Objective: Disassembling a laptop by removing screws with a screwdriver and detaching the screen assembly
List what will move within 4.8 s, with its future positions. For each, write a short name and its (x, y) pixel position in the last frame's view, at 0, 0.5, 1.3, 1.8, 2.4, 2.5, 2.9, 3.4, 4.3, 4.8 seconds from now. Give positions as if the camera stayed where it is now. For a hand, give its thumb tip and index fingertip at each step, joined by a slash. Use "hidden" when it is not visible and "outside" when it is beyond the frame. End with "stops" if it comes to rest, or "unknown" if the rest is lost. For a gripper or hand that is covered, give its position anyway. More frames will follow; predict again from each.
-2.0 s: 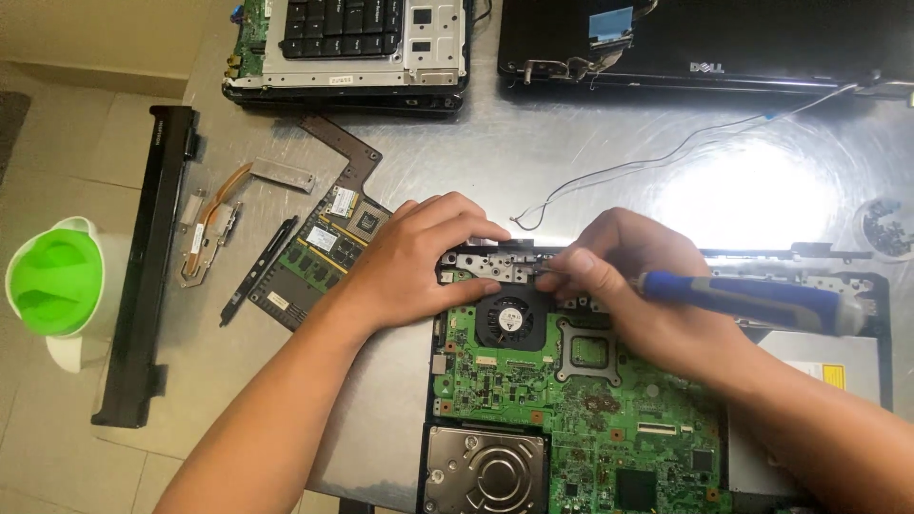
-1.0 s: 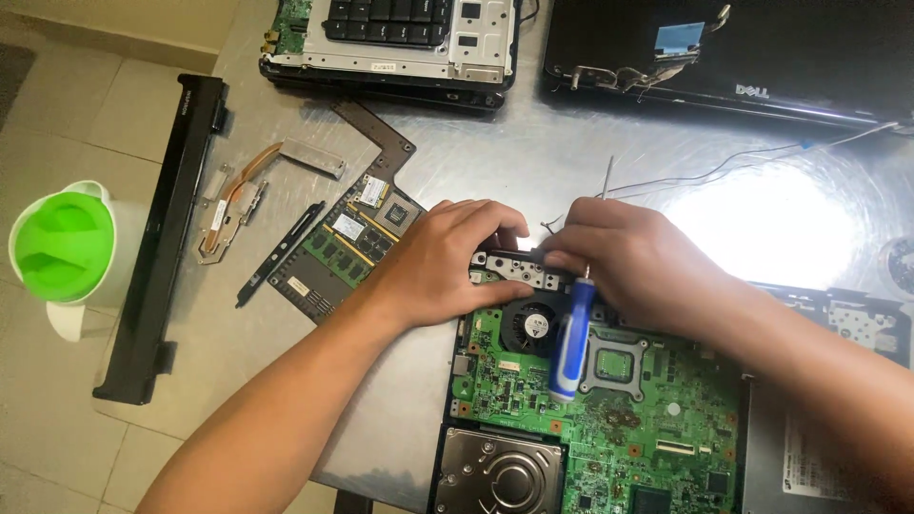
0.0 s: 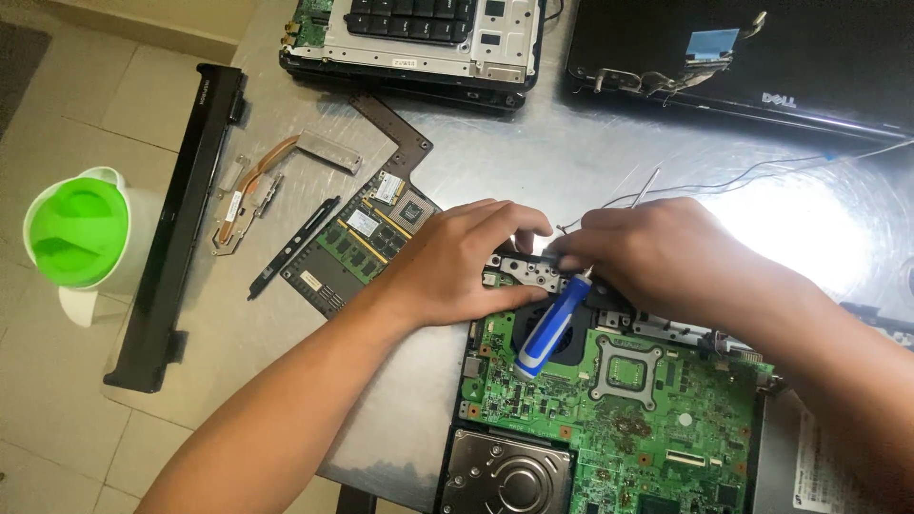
blue and gray screwdriver: (561, 314) (847, 349) (873, 403) (846, 375) outside outside outside (895, 414) outside outside
left hand: (547, 296)/(549, 230) (544, 287)/(548, 264) (704, 315)/(725, 292) (768, 301)/(786, 304) (749, 292)/(782, 304) (746, 293)/(779, 304) (736, 293)/(767, 302) (715, 281)/(769, 297) (743, 289)/(764, 301) (763, 298)/(770, 297)
right hand: (574, 263)/(578, 262) (856, 281)/(865, 276) outside/(912, 302) (893, 323)/(872, 305) outside outside outside outside/(886, 324) outside outside

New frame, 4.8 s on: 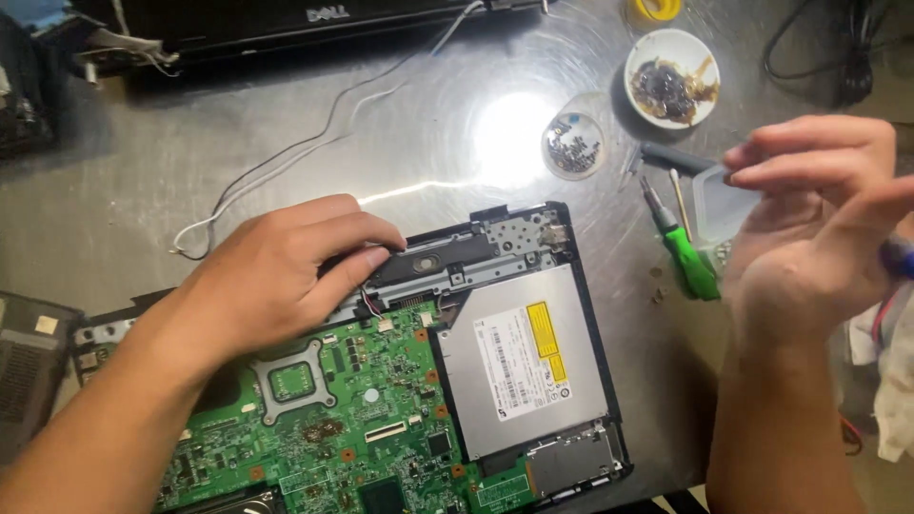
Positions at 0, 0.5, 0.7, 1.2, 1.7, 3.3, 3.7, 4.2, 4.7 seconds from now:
blue and gray screwdriver: (897, 258) outside (842, 259) (856, 281) (774, 258) hidden (292, 426) (424, 457) (857, 481)
left hand: (376, 257)/(400, 246) (394, 291)/(398, 225) (398, 291)/(400, 228) (400, 285)/(393, 237) (402, 294)/(385, 248) (78, 340)/(102, 290) (90, 336)/(106, 291) (118, 339)/(137, 289) (152, 331)/(152, 258)
right hand: outside/(753, 186) (875, 172)/(808, 149) (759, 180)/(675, 183) (824, 176)/(696, 174) (682, 158)/(605, 181) (533, 242)/(501, 196) (210, 378)/(175, 325) (246, 338)/(266, 262) (740, 313)/(702, 273)

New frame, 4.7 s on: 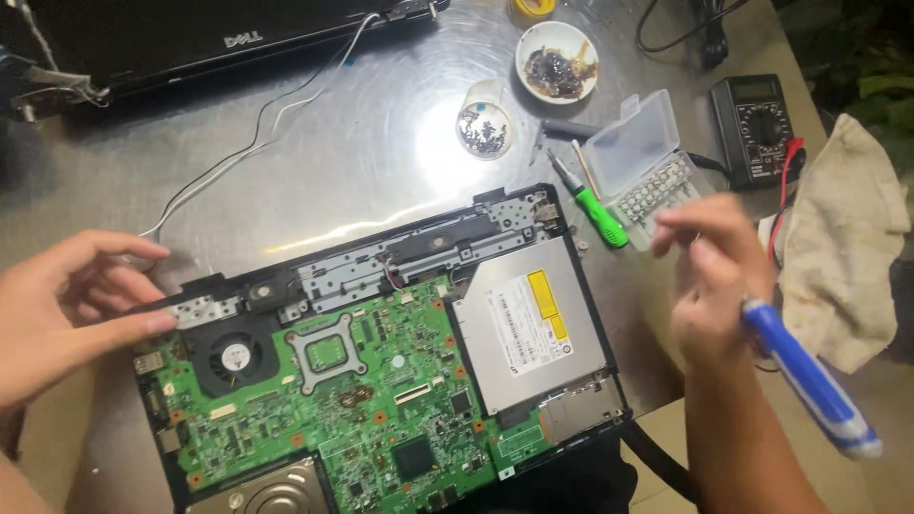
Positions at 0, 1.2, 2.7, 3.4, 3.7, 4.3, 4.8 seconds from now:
blue and gray screwdriver: (793, 364) (728, 401) (639, 191) (652, 194) (687, 180) (713, 198) (715, 187)
left hand: (170, 325)/(166, 256) (151, 250)/(204, 179) (188, 237)/(233, 180) (195, 237)/(236, 183) (183, 229)/(201, 167) (539, 109)/(546, 64) (544, 106)/(558, 59)
right hand: (695, 251)/(663, 223) (655, 298)/(622, 277) (553, 132)/(579, 106) (566, 117)/(589, 100) (594, 99)/(612, 91) (641, 112)/(627, 97) (645, 96)/(624, 92)

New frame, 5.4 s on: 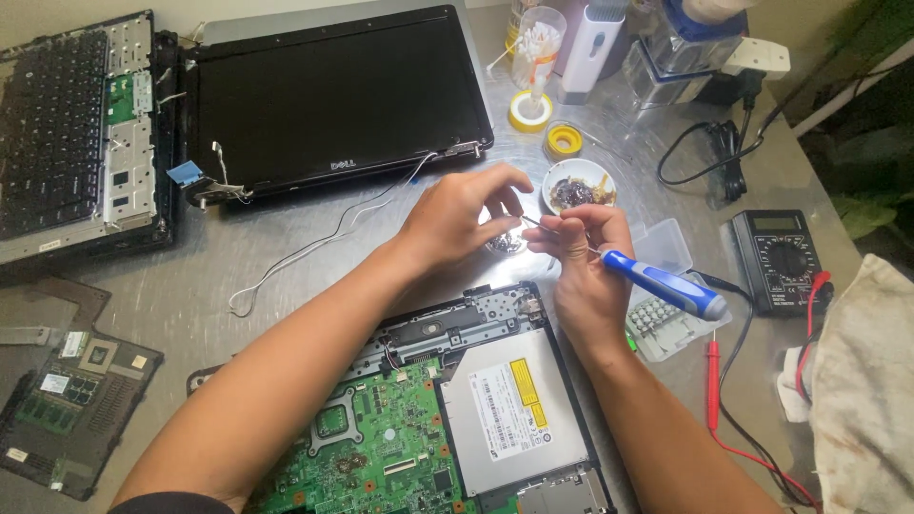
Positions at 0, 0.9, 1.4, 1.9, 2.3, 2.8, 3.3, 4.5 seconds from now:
blue and gray screwdriver: (646, 277) (664, 268) (660, 266) (646, 260) (657, 246) (529, 268) (244, 265) (206, 307)
left hand: (513, 224)/(528, 190) (500, 220)/(521, 190) (513, 234)/(542, 192) (512, 243)/(542, 204) (480, 265)/(498, 209) (182, 322)/(189, 289) (178, 395)/(212, 327) (79, 352)/(86, 330)
right hand: (575, 217)/(567, 214) (594, 216)/(575, 215) (579, 221)/(566, 221) (528, 239)/(556, 217) (525, 238)/(539, 243) (472, 262)/(493, 275) (202, 364)/(213, 343) (228, 370)/(251, 351)

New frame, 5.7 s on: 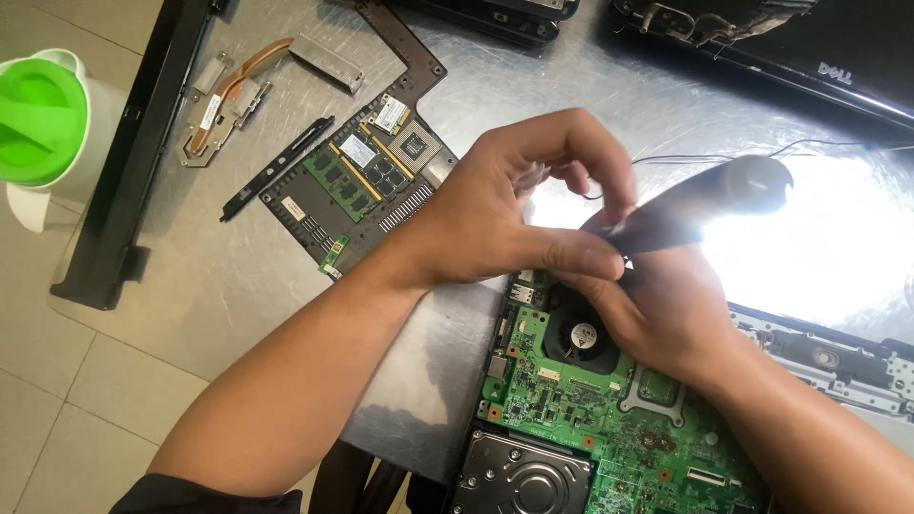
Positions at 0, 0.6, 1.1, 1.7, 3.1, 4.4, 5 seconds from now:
blue and gray screwdriver: (683, 211) (673, 236) (671, 233) (660, 244) (658, 256) (664, 270) outside
left hand: (620, 272)/(620, 199) (616, 295)/(636, 202) (614, 287)/(650, 170) (612, 300)/(655, 167) (612, 302)/(661, 147) (614, 272)/(673, 181) (579, 275)/(623, 224)
right hand: (568, 259)/(589, 264) (567, 256)/(582, 269) (569, 266)/(585, 264) (571, 273)/(555, 215) (576, 266)/(578, 255) (546, 279)/(564, 209) outside

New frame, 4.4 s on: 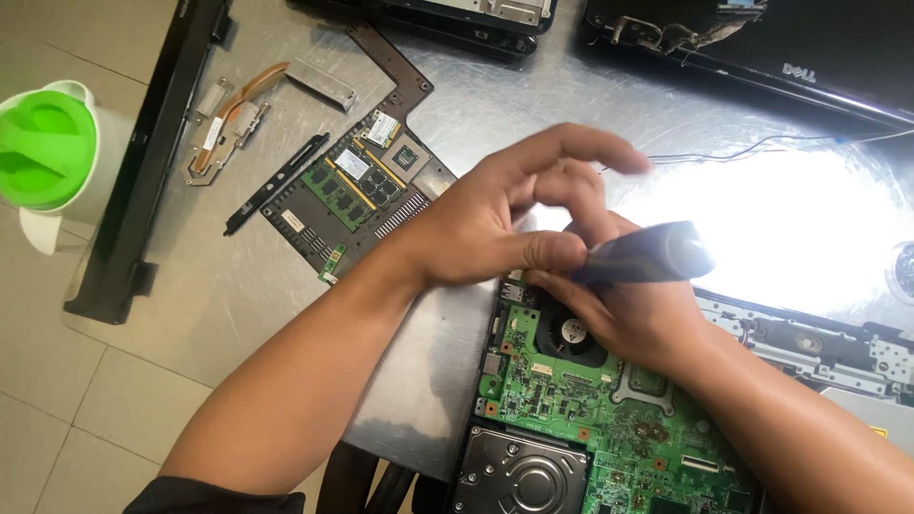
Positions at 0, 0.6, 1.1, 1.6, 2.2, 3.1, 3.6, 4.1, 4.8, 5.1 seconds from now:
blue and gray screwdriver: (636, 257) outside outside outside outside outside outside (789, 270) (737, 273) (737, 273)
left hand: (580, 256)/(633, 173) (563, 269)/(602, 219) (587, 262)/(619, 230) (589, 264)/(611, 231) (571, 255)/(589, 218) (589, 242)/(609, 210) (579, 198)/(596, 161) (576, 195)/(596, 156) (546, 210)/(577, 180) (544, 193)/(567, 164)
right hand: (532, 274)/(545, 207) outside outside outside outside outside (881, 317)/(877, 308) (783, 260)/(791, 252) (775, 251)/(771, 230) (632, 218)/(615, 179)

